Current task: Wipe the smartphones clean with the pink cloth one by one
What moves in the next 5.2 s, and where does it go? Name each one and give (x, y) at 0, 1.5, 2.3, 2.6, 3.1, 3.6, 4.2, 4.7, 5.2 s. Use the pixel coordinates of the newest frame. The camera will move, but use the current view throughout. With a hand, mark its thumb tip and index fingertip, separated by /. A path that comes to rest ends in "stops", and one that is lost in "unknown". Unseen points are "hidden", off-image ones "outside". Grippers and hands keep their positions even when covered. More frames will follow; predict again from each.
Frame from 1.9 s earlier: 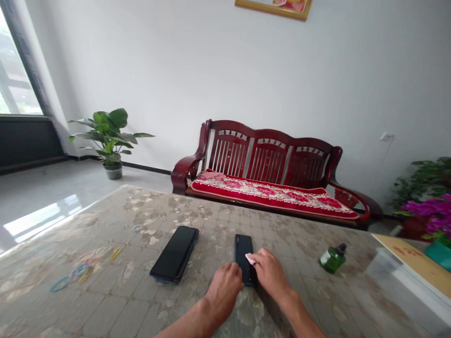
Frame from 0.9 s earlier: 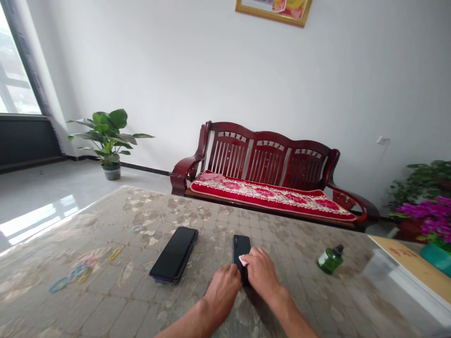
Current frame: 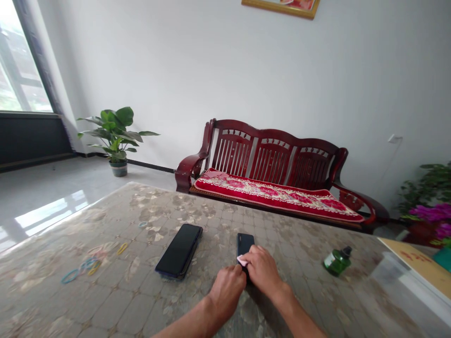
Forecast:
pink cloth: (242, 260) (239, 258) (225, 253) (220, 251) stops
smartphone with dark teal back: (245, 255) (247, 255) (248, 258) (248, 257) (253, 260) (273, 279) (284, 298) (369, 331) (383, 306)
left hand: (237, 285)/(241, 286) (240, 260)/(242, 250) (223, 249)/(230, 236) (243, 285)/(250, 268) (240, 286)/(244, 250) (245, 278)/(255, 270) (257, 284)/(265, 281) (249, 300)/(256, 293) (248, 297)/(257, 292)
right hand: (249, 260)/(240, 264) (246, 263)/(239, 265) (252, 241)/(245, 233) (248, 233)/(243, 234) (246, 225)/(249, 237) (270, 276)/(266, 259) (272, 318)/(271, 274) outside/(372, 324) (373, 313)/(392, 309)

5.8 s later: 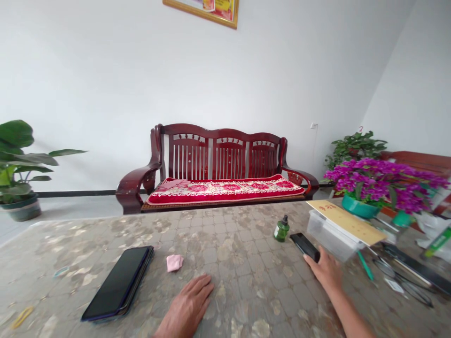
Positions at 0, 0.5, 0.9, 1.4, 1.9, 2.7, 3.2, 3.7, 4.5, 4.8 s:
pink cloth: (174, 263) (174, 263) (174, 263) (174, 266) (194, 264) (193, 267) (192, 266) (192, 266) (215, 243) (213, 243)
black smartphone with blue edges: (119, 281) (119, 281) (126, 277) (126, 276) (126, 278) (129, 273) (129, 275) (129, 276) (195, 268) (202, 265)
left hand: (209, 296)/(216, 286) (189, 279)/(199, 271) (119, 285)/(118, 271) (125, 302)/(115, 276) (114, 299)/(111, 277) (129, 298)/(120, 266) (120, 299)/(118, 272) (119, 303)/(114, 270) (190, 294)/(187, 258) (201, 286)/(198, 257)
right hand: (309, 253)/(319, 247) (242, 262)/(236, 257) (176, 256)/(180, 247) (177, 267)/(175, 265) (193, 264)/(194, 265) (190, 269)/(192, 270) (190, 269)/(192, 269) (190, 269)/(192, 269) (214, 242)/(212, 244) (213, 241)/(212, 244)

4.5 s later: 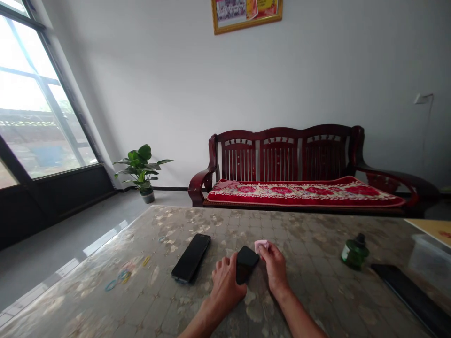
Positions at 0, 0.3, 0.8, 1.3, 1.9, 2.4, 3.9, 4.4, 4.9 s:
pink cloth: (261, 246) (260, 245) (262, 244) (249, 254) (245, 249) (229, 268) (226, 264) (230, 262) (230, 268)
black smartphone with blue edges: (243, 265) (249, 264) (251, 271) (250, 271) (250, 272) (243, 273) stops
left hand: (239, 287)/(236, 254) (249, 284)/(245, 255) (249, 307)/(253, 272) (247, 304)/(254, 288) (250, 301)/(255, 290) (237, 267)/(241, 262) (231, 256)/(239, 269) (240, 261)/(245, 263) (237, 266)/(239, 271)
right hand: (260, 245)/(259, 247) (260, 243)/(258, 246) (264, 243)/(263, 245) (258, 256)/(253, 258) (257, 251)/(250, 254) (248, 270)/(237, 273) (233, 267)/(233, 263) (244, 258)/(245, 259) (248, 267)/(251, 266)

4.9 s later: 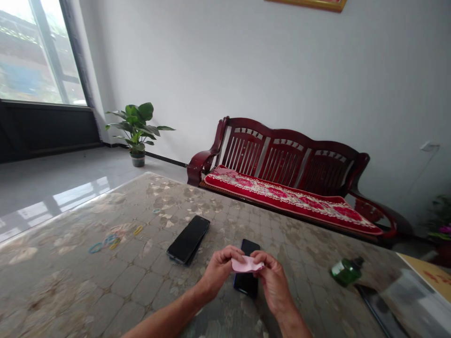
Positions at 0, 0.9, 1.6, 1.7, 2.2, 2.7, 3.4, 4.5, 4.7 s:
pink cloth: (247, 266) (248, 265) (255, 262) (255, 262) (254, 250) (252, 249) (249, 248) (251, 256) (252, 248)
left hand: (243, 261)/(243, 266) (242, 259)/(238, 241) (234, 281)/(244, 276) (237, 288)/(245, 280) (243, 293)/(248, 286) (244, 293)/(249, 281) (246, 290)/(247, 286) stops
right hand: (253, 265)/(256, 264) (253, 261)/(253, 250) (262, 271)/(248, 260) (258, 275)/(248, 261) (256, 259)/(248, 248) (253, 261)/(246, 248) (251, 260)/(243, 247) (254, 267)/(244, 252) (254, 257)/(246, 245)

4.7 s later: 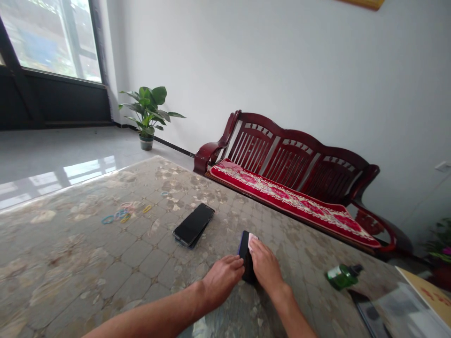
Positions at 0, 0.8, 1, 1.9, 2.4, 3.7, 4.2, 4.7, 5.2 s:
pink cloth: (252, 241) (253, 248) (253, 246) (253, 264) (255, 249) (257, 234) (259, 235) (259, 236) (256, 232)
black smartphone with blue edges: (247, 256) (248, 255) (248, 255) (251, 258) (253, 253) (255, 249) stops
left hand: (241, 278)/(245, 277) (241, 274)/(244, 275) (240, 273)/(243, 274) (244, 276)/(244, 281) (245, 269)/(246, 273) (247, 264)/(250, 265) stops
right hand: (254, 250)/(247, 238) (252, 256)/(245, 243) (253, 255)/(245, 244) (254, 277)/(245, 260) (256, 259)/(249, 246) (257, 239)/(251, 237) (257, 241)/(251, 238) (259, 243)/(252, 237) (256, 236)/(249, 234)

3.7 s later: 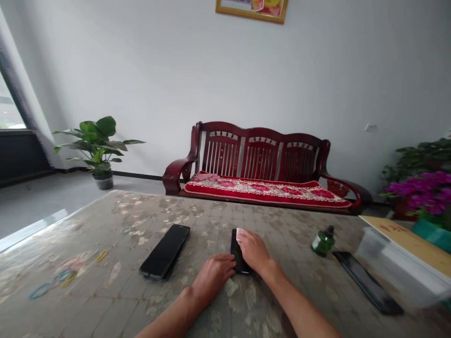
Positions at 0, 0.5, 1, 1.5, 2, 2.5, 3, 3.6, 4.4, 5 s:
pink cloth: (240, 235) (242, 235) (242, 236) (238, 233) (244, 240) (248, 255) (247, 262) (254, 252) (253, 252) (251, 243)
black smartphone with blue edges: (240, 251) (240, 251) (239, 252) (239, 251) (240, 251) (242, 249) (243, 250) (242, 252) (235, 259) (234, 257)
left hand: (235, 269)/(239, 270) (234, 268)/(239, 271) (235, 268)/(239, 271) (234, 270)/(239, 271) (234, 269)/(236, 274) (232, 270)/(235, 274) (233, 249)/(248, 240) (226, 259)/(237, 238) (223, 282)/(225, 258) (228, 260)/(227, 262)
right hand: (240, 240)/(235, 240) (241, 241)/(236, 240) (243, 243)/(236, 239) (239, 237)/(233, 238) (247, 248)/(238, 243) (255, 265)/(241, 255) (251, 271)/(240, 267) (259, 262)/(248, 255) (258, 260)/(247, 250) (256, 254)/(247, 240)

